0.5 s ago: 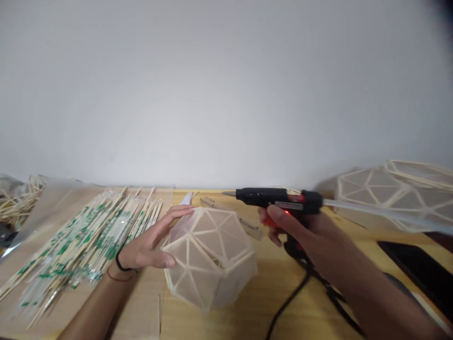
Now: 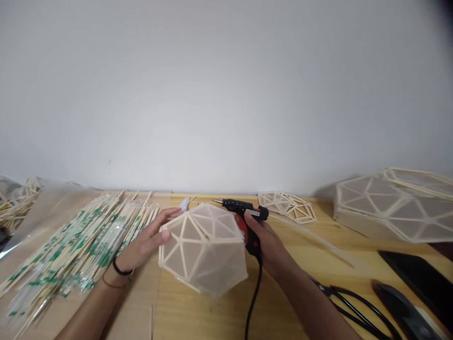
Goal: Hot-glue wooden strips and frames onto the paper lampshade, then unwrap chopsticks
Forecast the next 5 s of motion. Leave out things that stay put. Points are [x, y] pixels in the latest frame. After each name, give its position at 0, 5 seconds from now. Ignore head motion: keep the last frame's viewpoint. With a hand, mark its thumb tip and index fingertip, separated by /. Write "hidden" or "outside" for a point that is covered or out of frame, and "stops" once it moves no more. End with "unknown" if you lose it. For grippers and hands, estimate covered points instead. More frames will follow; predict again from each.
black hot glue gun: [246, 213] [234, 230]
right hand: [243, 210]/[231, 216] [246, 222]/[245, 242]

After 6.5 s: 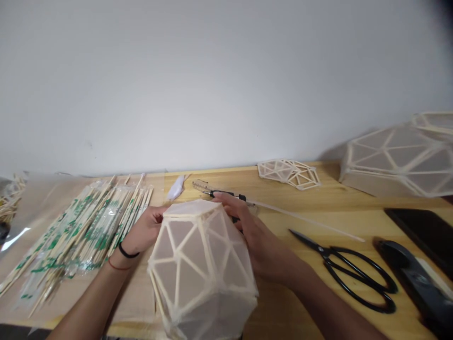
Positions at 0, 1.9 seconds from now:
paper lampshade with wooden frame: [202, 270] [254, 262]
left hand: [190, 231]/[184, 230] [184, 264]/[204, 230]

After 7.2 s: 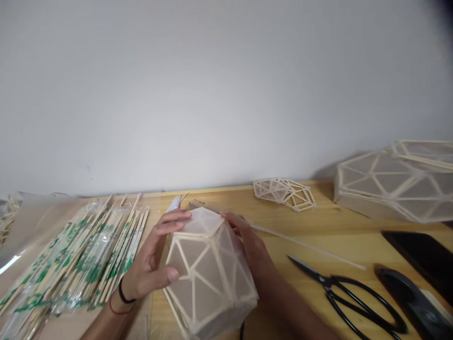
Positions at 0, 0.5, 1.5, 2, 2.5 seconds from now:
paper lampshade with wooden frame: [210, 272] [208, 273] [295, 271] [293, 270] [214, 271]
left hand: [175, 273]/[184, 227] [167, 259]/[184, 224] [183, 227]/[192, 226] [188, 248]/[197, 227] [159, 222]/[191, 215]

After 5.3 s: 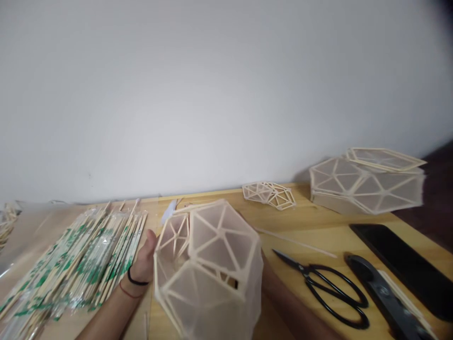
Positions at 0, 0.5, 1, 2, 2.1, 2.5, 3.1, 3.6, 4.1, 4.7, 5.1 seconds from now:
paper lampshade with wooden frame: [208, 269] [187, 274] [185, 262] [187, 293] [186, 293] [187, 297] [181, 296] [182, 304] stops
pentagonal wooden stick frame: [263, 191] [263, 191] [263, 191] [264, 188] [264, 188] [283, 172] [179, 260] [175, 262] [179, 261] [176, 263] [173, 262]

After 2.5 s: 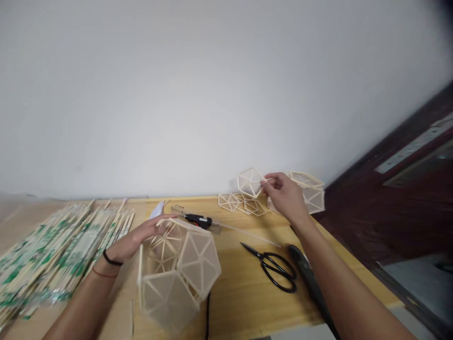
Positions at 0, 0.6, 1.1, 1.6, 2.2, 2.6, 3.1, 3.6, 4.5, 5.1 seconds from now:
pentagonal wooden stick frame: [251, 183] [171, 244] [167, 247] [169, 247] [167, 248] [165, 246] [167, 245] [170, 249] [177, 248] [175, 247]
left hand: [165, 225]/[177, 217] [159, 216]/[169, 217] [170, 269]/[161, 225] [171, 263]/[160, 226] [171, 263]/[160, 225] [168, 263]/[155, 227] [168, 263]/[156, 230] [179, 273]/[178, 225] [181, 259]/[187, 225] [178, 238]/[192, 222]
right hand: [258, 177]/[261, 178] [184, 228]/[187, 225] [181, 231]/[182, 232] [183, 241]/[180, 230] [170, 252]/[157, 249] [171, 249]/[167, 254] [170, 250]/[162, 244] [178, 247]/[178, 242] [207, 227]/[213, 229] [197, 228]/[208, 229]

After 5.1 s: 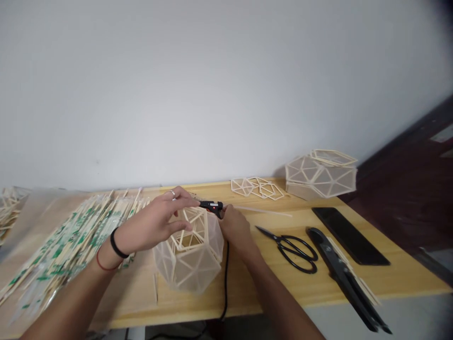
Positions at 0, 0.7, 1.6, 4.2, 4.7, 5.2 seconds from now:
black hot glue gun: [212, 208] [236, 203] [252, 232] [255, 231] [188, 202] [186, 203]
pentagonal wooden stick frame: [190, 229] [178, 216] [185, 224] [175, 194] [174, 193] [175, 189]
left hand: [192, 221]/[205, 205] [178, 193]/[180, 191] [190, 202]/[197, 203] [179, 175]/[178, 178] stops
right hand: [211, 213]/[222, 213] [237, 208]/[233, 216] [252, 248]/[252, 259] [273, 249]/[269, 257] [213, 216]/[215, 221] [209, 217]/[213, 220]

